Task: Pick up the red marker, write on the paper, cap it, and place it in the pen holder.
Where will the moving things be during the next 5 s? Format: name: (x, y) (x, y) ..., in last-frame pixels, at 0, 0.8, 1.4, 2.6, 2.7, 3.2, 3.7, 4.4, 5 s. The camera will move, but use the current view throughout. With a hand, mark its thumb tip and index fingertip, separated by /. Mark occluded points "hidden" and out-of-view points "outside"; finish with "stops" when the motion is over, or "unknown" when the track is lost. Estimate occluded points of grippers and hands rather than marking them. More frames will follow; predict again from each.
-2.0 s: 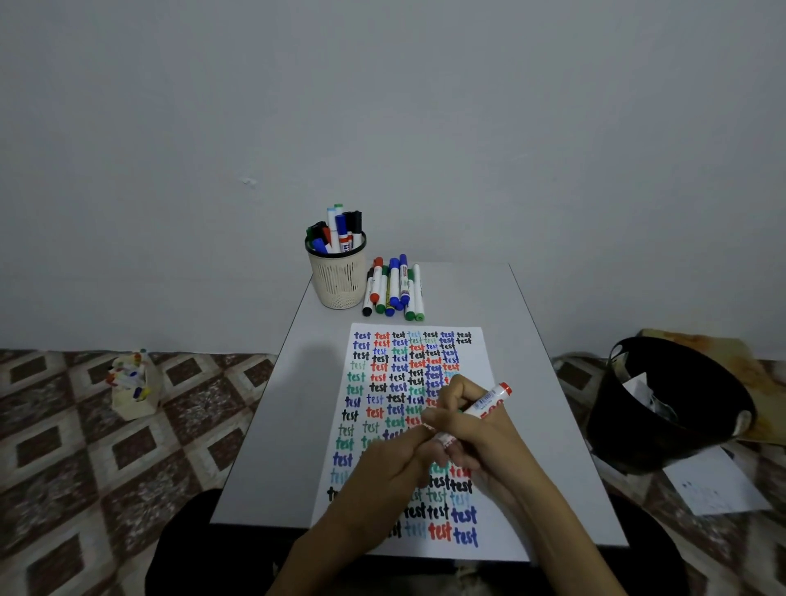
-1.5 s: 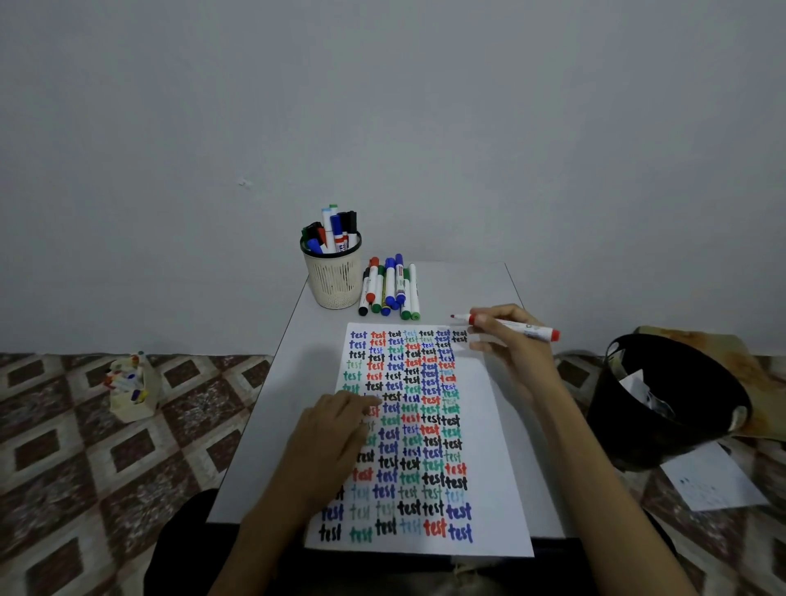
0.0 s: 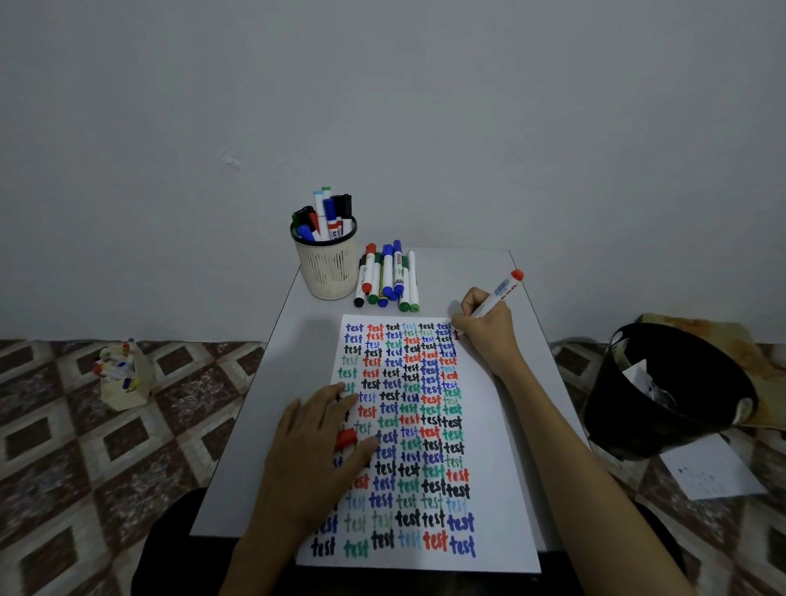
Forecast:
white marker with red cap: (491, 301) (500, 299) (499, 297) (449, 393) (443, 410) (443, 443) (429, 437) (363, 290) (339, 214)
left hand: (373, 434)/(357, 388) (373, 434)/(359, 390) (374, 434)/(358, 390) (343, 427)/(340, 406) (352, 428)/(352, 402) (371, 433)/(377, 412) (361, 413)/(364, 389) (329, 402)/(320, 363) (329, 409)/(331, 365)
right hand: (458, 322)/(471, 319) (465, 317)/(478, 317) (468, 315)/(479, 317) (432, 393)/(440, 379) (431, 408)/(441, 398) (436, 426)/(451, 420) (423, 424)/(439, 416) (369, 278)/(368, 278) (342, 218)/(353, 216)

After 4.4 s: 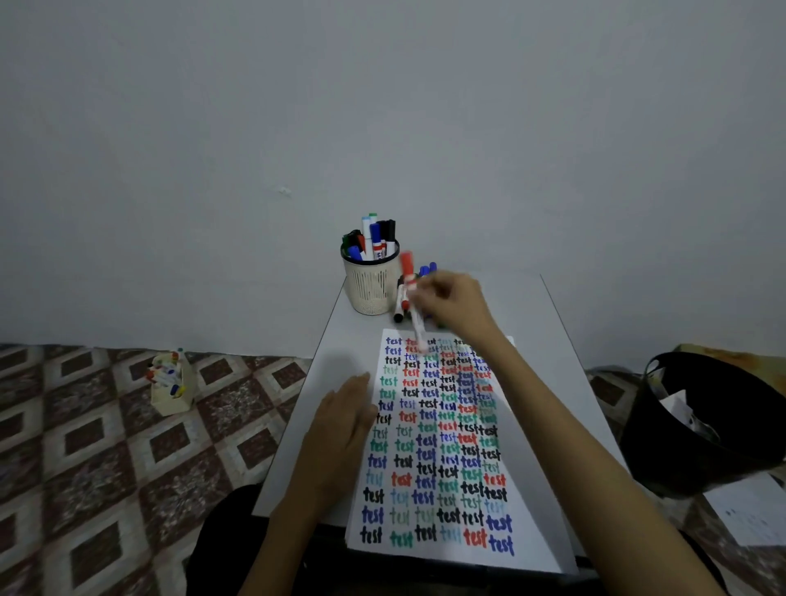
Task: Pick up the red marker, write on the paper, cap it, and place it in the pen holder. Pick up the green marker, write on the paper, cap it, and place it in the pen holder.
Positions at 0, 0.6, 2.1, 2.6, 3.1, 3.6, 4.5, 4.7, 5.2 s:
white marker with red cap: (414, 301) (390, 238) (397, 237) stops
white marker with light green ends: hidden hidden (448, 371) (473, 388) (491, 390) (545, 336) (539, 325) stops
left hand: (376, 404)/(366, 370) (377, 410)/(375, 373) (403, 408)/(392, 367) (448, 419)/(458, 428) (469, 424)/(480, 422) (421, 433)/(421, 396) stops
right hand: (413, 294)/(412, 294) (388, 241)/(396, 240) (466, 365)/(464, 358) (455, 384)/(455, 387) (471, 402)/(473, 387) (512, 327)/(515, 322) (501, 342)/(512, 339) (507, 343)/(518, 338) (506, 345)/(519, 340)

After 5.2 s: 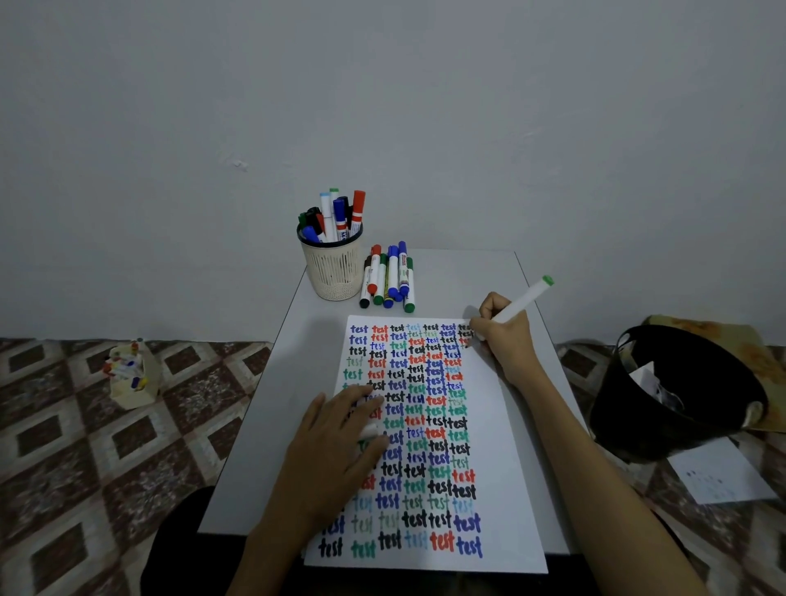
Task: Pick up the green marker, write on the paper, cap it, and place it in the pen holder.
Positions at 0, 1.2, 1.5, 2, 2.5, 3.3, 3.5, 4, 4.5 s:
white marker with light green ends: (513, 310) (520, 307) (519, 307) (531, 318) (478, 385) (435, 425) (428, 425) (400, 428) (369, 193)
left hand: (385, 431)/(384, 393) (386, 432)/(383, 394) (385, 432)/(383, 394) (383, 434)/(373, 391) (374, 427)/(374, 407) (371, 435)/(378, 412) (369, 434)/(376, 412) (361, 425)/(362, 407) (354, 416)/(333, 365)
right hand: (477, 329)/(489, 324) (482, 318)/(495, 322) (481, 321)/(494, 323) (486, 299)/(503, 304) (464, 390)/(471, 381) (425, 426)/(439, 418) (420, 427)/(434, 421) (390, 440)/(388, 420) (365, 199)/(371, 194)

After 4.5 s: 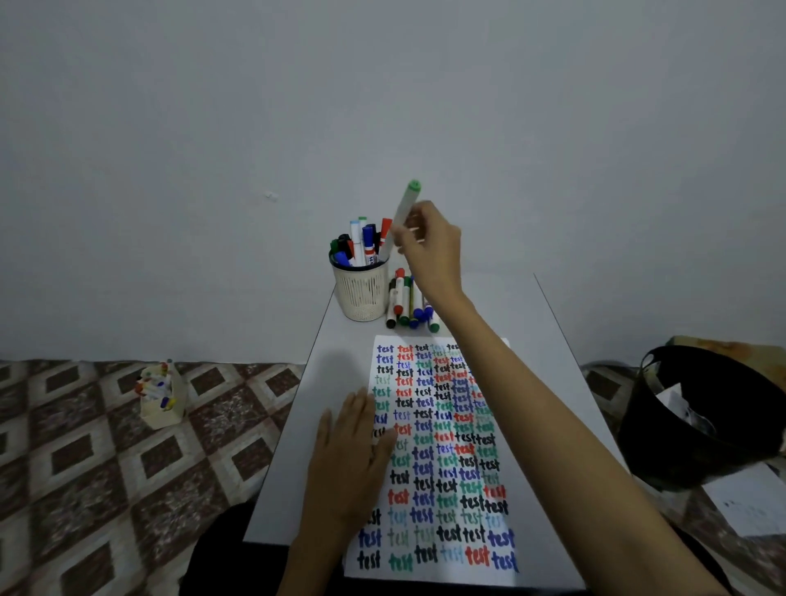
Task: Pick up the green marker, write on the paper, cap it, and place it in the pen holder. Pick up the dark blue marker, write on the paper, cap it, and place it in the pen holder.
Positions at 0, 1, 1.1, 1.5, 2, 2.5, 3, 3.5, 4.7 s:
white marker with light green ends: (399, 221) (375, 237) stops
dark blue marker: (428, 290) (426, 288) (427, 288) (449, 287) (453, 403) (473, 404) (543, 345) (523, 331) (523, 335)
left hand: (389, 430)/(365, 382) (394, 429)/(370, 383) (393, 430)/(369, 384) (395, 432)/(370, 385) (442, 426)/(445, 408) (450, 435)/(459, 428) (413, 448)/(409, 413) (408, 434)/(410, 411) (405, 432)/(410, 410)
right hand: (396, 227)/(401, 222) (421, 304)/(432, 305) (423, 304)/(433, 309) (466, 285)/(467, 286) (489, 367)/(474, 370) (441, 415)/(445, 429) (509, 339)/(511, 335) (482, 343)/(501, 344) (489, 349)/(502, 347)

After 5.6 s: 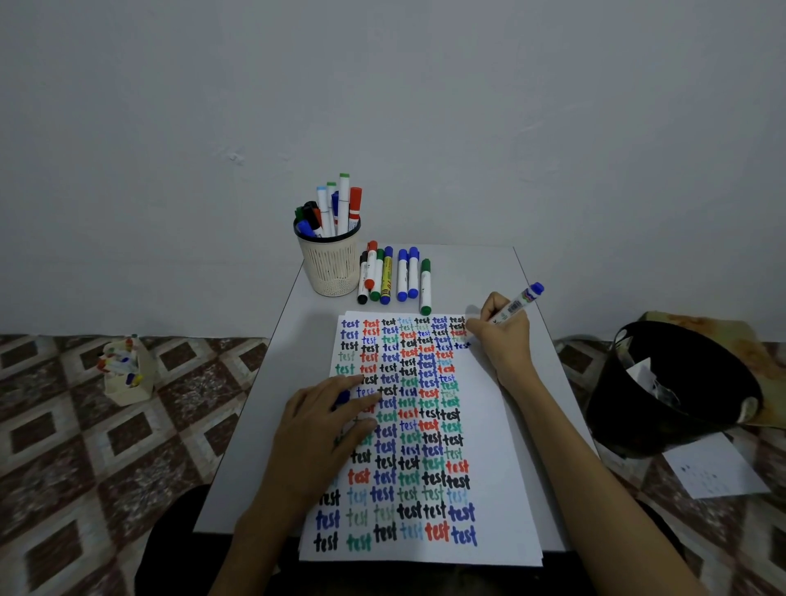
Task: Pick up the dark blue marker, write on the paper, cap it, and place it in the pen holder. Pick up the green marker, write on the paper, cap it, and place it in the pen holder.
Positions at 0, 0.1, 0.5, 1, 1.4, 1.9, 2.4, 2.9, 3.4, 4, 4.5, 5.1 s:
dark blue marker: (508, 311) (503, 309) (503, 306) (495, 310) (428, 376) (405, 403) (394, 403) (378, 348) (334, 181) (332, 206) stops
white marker with dark green cap: (425, 286) (425, 286) (425, 286) (425, 286) (425, 286) (425, 286) (425, 286) (425, 286) (425, 286) (423, 284) (459, 283) (420, 377)
left hand: (371, 415)/(378, 392) (370, 415)/(378, 391) (370, 414)/(377, 393) (348, 408)/(336, 367) (336, 394)/(338, 377) (362, 406)/(364, 389) (362, 396)/(369, 381) (351, 377)/(343, 341) (337, 401)/(340, 352) (340, 397)/(346, 355) (345, 389)/(343, 354) (405, 401)/(415, 412)
right hand: (470, 322)/(485, 323) (471, 322)/(485, 323) (470, 326)/(484, 324) (480, 303)/(464, 299) (422, 377)/(428, 366) (420, 405)/(421, 396) (407, 403)/(398, 399) (370, 354)/(376, 343) (332, 181)/(340, 180) (421, 285)/(429, 277) (472, 268)/(471, 274) (396, 383)/(411, 365)

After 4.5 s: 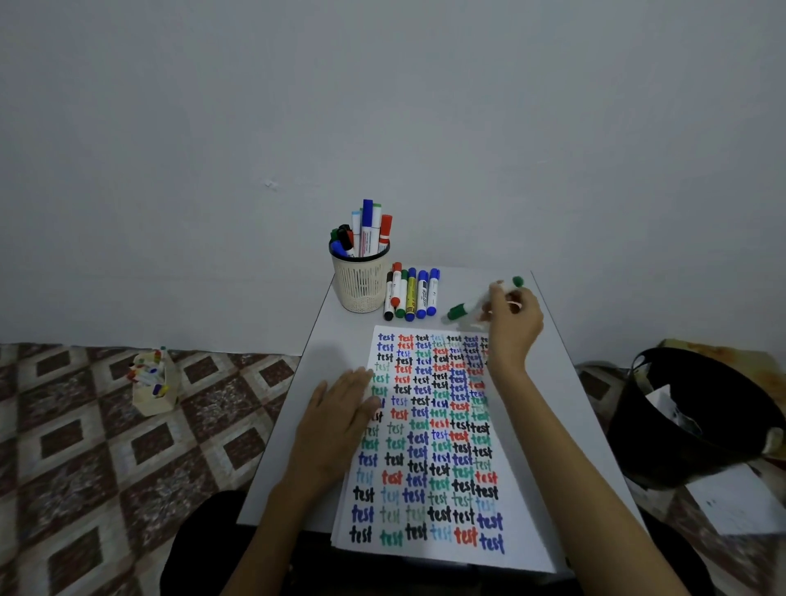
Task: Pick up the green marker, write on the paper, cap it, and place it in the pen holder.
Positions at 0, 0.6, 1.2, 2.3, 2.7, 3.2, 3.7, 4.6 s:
white marker with dark green cap: (484, 301) (453, 383) (467, 383) (531, 341) (521, 343) (521, 342) (523, 342) (535, 342)
left hand: (377, 396)/(372, 365) (435, 407)/(443, 419) (454, 401)/(451, 426) (408, 417)/(412, 392) stops
right hand: (494, 288)/(493, 293) (426, 391)/(439, 376) (439, 382)/(451, 372) (489, 349)/(510, 350) (483, 354)/(500, 354) (484, 356)/(499, 355) (486, 355)/(503, 354) (499, 352)/(514, 351)

